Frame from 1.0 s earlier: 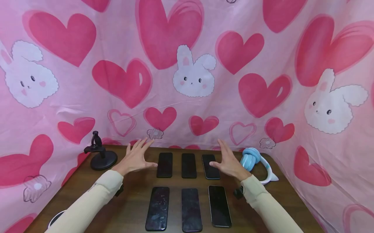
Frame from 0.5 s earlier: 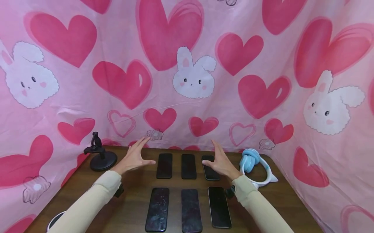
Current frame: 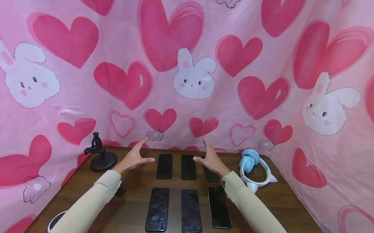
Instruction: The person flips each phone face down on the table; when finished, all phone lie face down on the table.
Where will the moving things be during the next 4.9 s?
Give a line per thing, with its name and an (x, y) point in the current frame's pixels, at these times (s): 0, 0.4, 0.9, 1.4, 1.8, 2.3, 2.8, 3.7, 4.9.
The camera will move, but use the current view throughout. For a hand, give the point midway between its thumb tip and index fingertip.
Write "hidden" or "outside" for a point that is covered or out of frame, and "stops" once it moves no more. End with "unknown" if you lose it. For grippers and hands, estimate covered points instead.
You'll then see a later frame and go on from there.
left hand: (149, 149) (152, 148) (154, 149) (156, 153) (158, 158) (159, 160) unknown
right hand: (198, 149) (193, 147) (184, 150) (175, 154) (170, 159) (167, 161) (165, 162) stops

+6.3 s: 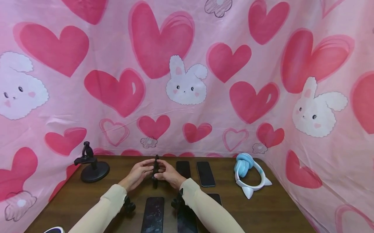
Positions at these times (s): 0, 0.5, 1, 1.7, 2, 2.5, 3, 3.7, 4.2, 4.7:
right hand: (154, 170) (154, 169) (156, 168) (159, 166) (159, 165) (163, 167) (157, 170) stops

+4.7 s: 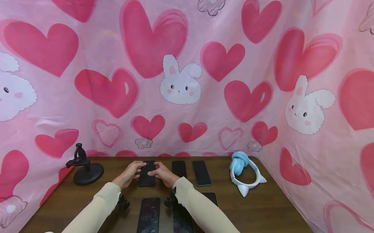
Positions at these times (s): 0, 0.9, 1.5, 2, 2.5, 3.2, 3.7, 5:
left hand: (143, 164) (145, 160) (157, 154) (171, 158) (173, 166) (173, 170) (173, 169) (170, 168)
right hand: (150, 170) (154, 162) (171, 152) (183, 155) (184, 163) (183, 169) (182, 169) (179, 169)

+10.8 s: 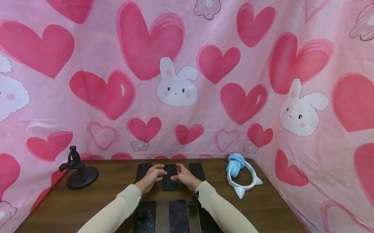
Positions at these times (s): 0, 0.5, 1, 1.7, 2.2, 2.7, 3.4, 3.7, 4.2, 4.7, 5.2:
left hand: (164, 171) (164, 172) (168, 167) (187, 164) (194, 168) (194, 175) (194, 175) (194, 175) (192, 173) (192, 172) (192, 167)
right hand: (173, 172) (172, 173) (175, 167) (191, 159) (199, 160) (203, 166) (203, 168) (202, 169) (201, 168) stops

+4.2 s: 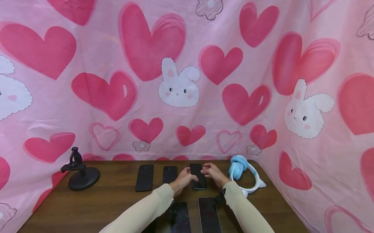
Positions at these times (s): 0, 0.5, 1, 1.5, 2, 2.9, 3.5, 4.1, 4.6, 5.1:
left hand: (194, 175) (194, 173) (193, 169) (193, 167) (195, 166) (194, 172) (193, 173) (193, 173) (191, 171) (174, 166)

